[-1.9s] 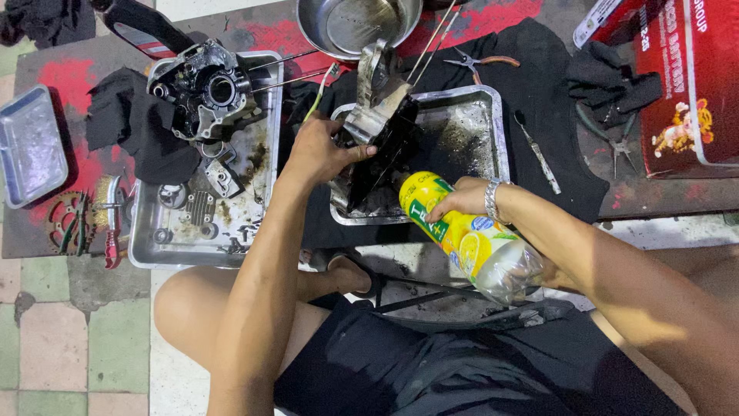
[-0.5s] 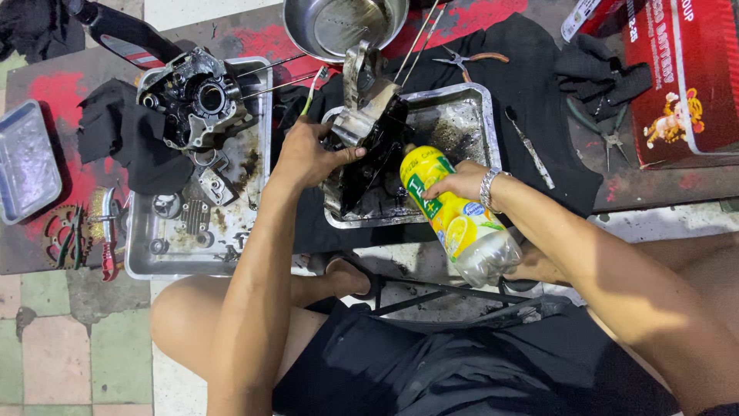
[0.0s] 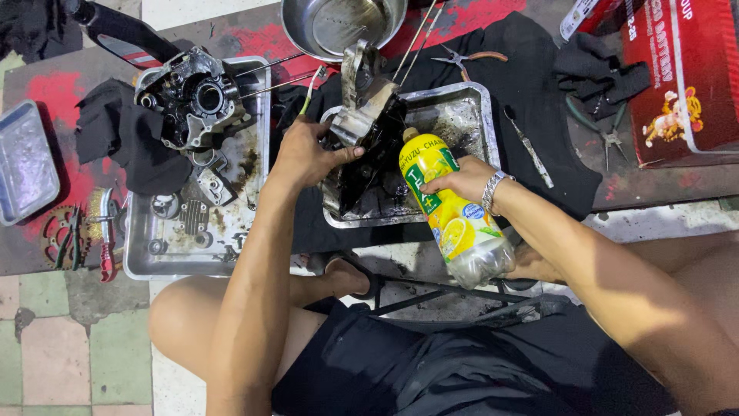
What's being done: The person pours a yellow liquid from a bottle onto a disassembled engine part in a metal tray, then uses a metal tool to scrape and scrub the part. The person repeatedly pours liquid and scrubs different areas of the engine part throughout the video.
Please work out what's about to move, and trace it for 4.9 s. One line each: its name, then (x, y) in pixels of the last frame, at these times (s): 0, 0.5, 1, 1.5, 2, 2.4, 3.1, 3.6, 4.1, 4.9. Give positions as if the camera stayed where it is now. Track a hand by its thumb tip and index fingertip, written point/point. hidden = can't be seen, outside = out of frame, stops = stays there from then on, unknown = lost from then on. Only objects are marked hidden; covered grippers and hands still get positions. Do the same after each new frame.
yellow-labelled plastic tea bottle: (453, 208) (443, 222) (445, 234) (456, 232) (458, 228) (494, 205) (616, 96) (602, 100) stops
greasy black engine crankcase half with studs: (369, 129) (367, 129) (368, 129) (370, 130) (371, 131) (372, 136) (392, 141) (393, 127) (386, 134) (396, 158)
left hand: (361, 159)/(330, 129) (360, 159)/(335, 131) (361, 158)/(330, 128) (362, 159)/(330, 129) (365, 160)/(330, 128) (361, 160)/(329, 137) (354, 163)/(348, 140) (369, 157)/(348, 111) (371, 165)/(351, 120) (377, 204)/(378, 166)
right hand: (426, 190)/(435, 190) (416, 200)/(421, 207) (411, 212)/(414, 216) (421, 210)/(426, 216) (424, 207)/(431, 209) (464, 200)/(467, 179) (574, 118)/(624, 88) (505, 190)/(543, 149) (516, 193)/(544, 153) (521, 186)/(528, 173)

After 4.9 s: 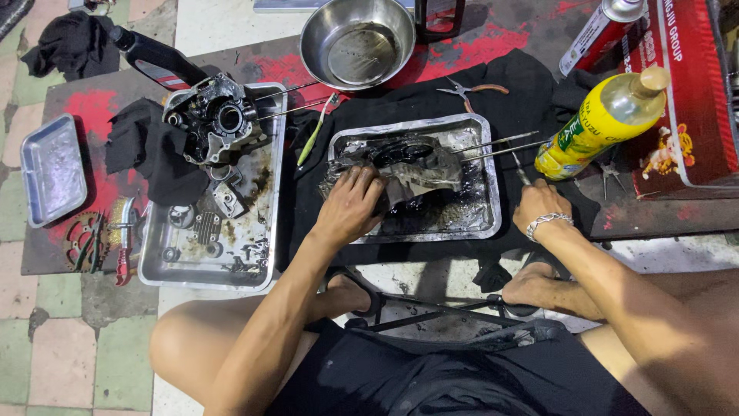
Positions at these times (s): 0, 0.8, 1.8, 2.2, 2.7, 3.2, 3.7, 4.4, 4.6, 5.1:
greasy black engine crankcase half with studs: (400, 173) (397, 189) (395, 202) (394, 205) (396, 205) (444, 204) (400, 162) (399, 167) (400, 166) (408, 166)
dirty silvery toothbrush: (520, 170) (496, 216) (448, 208) (442, 203) (445, 206) hidden hidden hidden hidden hidden
left hand: (380, 217)/(382, 180) (382, 230)/(387, 214) (381, 252)/(400, 233) (385, 253)/(400, 235) (385, 254)/(400, 236) (415, 259)/(435, 251) (413, 213)/(423, 189) (416, 206)/(418, 176) (416, 207)/(426, 184) (423, 208)/(433, 185)
right hand: (520, 208)/(528, 196) (499, 218)/(509, 205) (468, 254)/(467, 239) (467, 257)/(465, 240) (468, 259)/(467, 240) (442, 241)/(446, 221) (377, 155)/(393, 130) (410, 179)/(421, 159) (413, 180)/(422, 161) (421, 179)/(421, 165)

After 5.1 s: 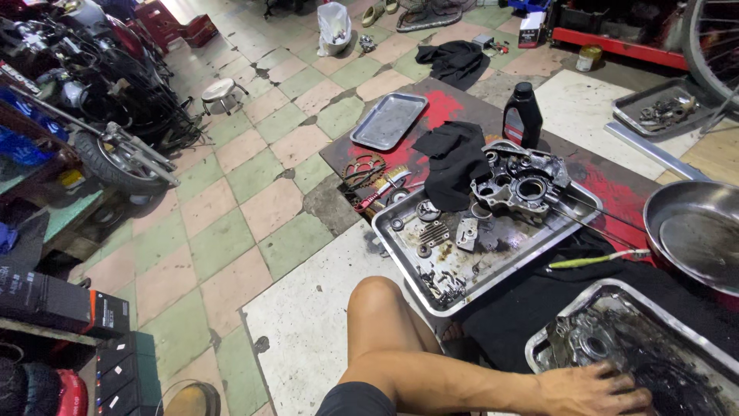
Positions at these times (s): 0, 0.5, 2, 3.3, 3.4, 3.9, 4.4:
greasy black engine crankcase half with studs: (630, 365) (618, 380) (594, 336) (605, 340) (601, 338) (588, 341) (598, 348)
left hand: outside/(646, 412) outside/(618, 359) (571, 300)/(563, 282) (537, 320)/(526, 289) (536, 318)/(527, 290) (538, 308)/(528, 286) (559, 310)/(552, 293)
right hand: (636, 392)/(647, 379) outside outside outside outside outside outside

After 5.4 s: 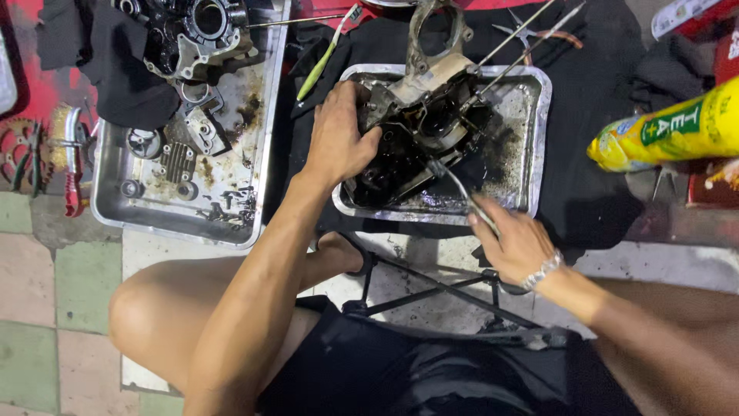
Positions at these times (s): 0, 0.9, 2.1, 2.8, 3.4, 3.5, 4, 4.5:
greasy black engine crankcase half with studs: (420, 125) (431, 117) (437, 122) (419, 116) (403, 128) stops
dirty silvery toothbrush: (464, 194) (412, 194) (416, 191) (420, 187) (431, 201) (430, 203) (411, 183) (414, 206)
left hand: (376, 131)/(360, 97) (385, 132)/(363, 89) (387, 133)/(367, 94) (382, 111)/(366, 89) (369, 130)/(352, 132) (371, 132)/(351, 134) (378, 133)/(353, 138) (378, 132)/(350, 129)
right hand: (475, 219)/(476, 197) (418, 215)/(419, 198) (430, 211)/(428, 185) (433, 214)/(432, 186) (440, 225)/(443, 198) (436, 226)/(439, 198) (419, 216)/(416, 192) (423, 228)/(418, 205)

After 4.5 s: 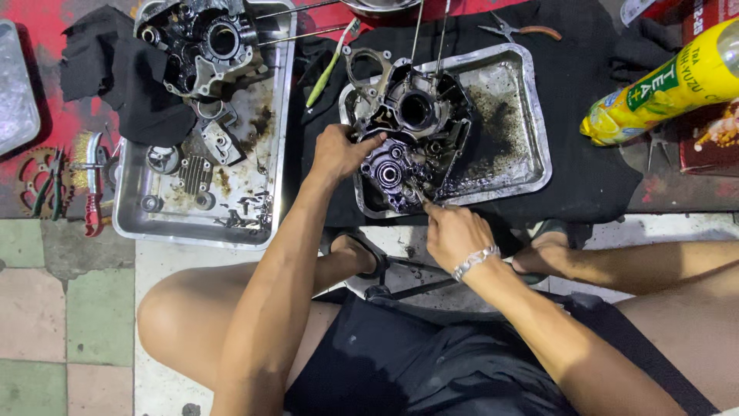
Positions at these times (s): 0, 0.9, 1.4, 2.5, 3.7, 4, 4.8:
dirty silvery toothbrush: (421, 199) (435, 181) (439, 154) (458, 169) (461, 158) (494, 167) (464, 135)
left hand: (383, 136)/(356, 138) (386, 132)/(358, 142) (382, 126)/(357, 140) (387, 127)/(359, 142) (384, 123)/(357, 139) (381, 119)/(351, 114) (381, 110)/(347, 91)
right hand: (432, 218)/(425, 198) (447, 196)/(441, 183) (471, 172)/(445, 155) (469, 193)/(472, 167) (477, 189)/(479, 166) (507, 193)/(508, 171) (497, 147)/(484, 131)

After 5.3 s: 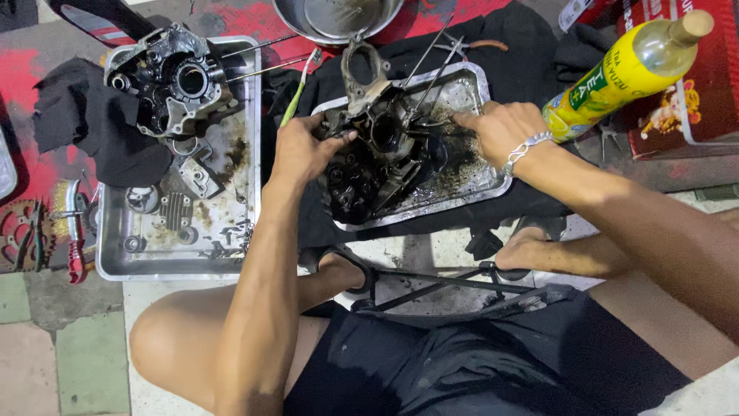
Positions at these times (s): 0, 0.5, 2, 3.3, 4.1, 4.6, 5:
greasy black engine crankcase half with studs: (372, 144) (382, 148) (410, 149) (387, 154) (385, 155) (396, 161) (404, 164)
dirty silvery toothbrush: (439, 124) (439, 124) (446, 139) (430, 178) (424, 185) (461, 177) (463, 182)
left hand: (352, 139)/(322, 124) (364, 144)/(339, 131) (408, 161)/(371, 145) (365, 152)/(332, 131) (359, 151)/(337, 143) (369, 143)/(358, 126) (378, 141)/(366, 123)
right hand: (481, 134)/(451, 117) (461, 131)/(444, 119) (452, 186)/(459, 146) (450, 201)/(439, 178) (440, 204)/(432, 184) (470, 205)/(469, 194) (471, 209)/(470, 201)

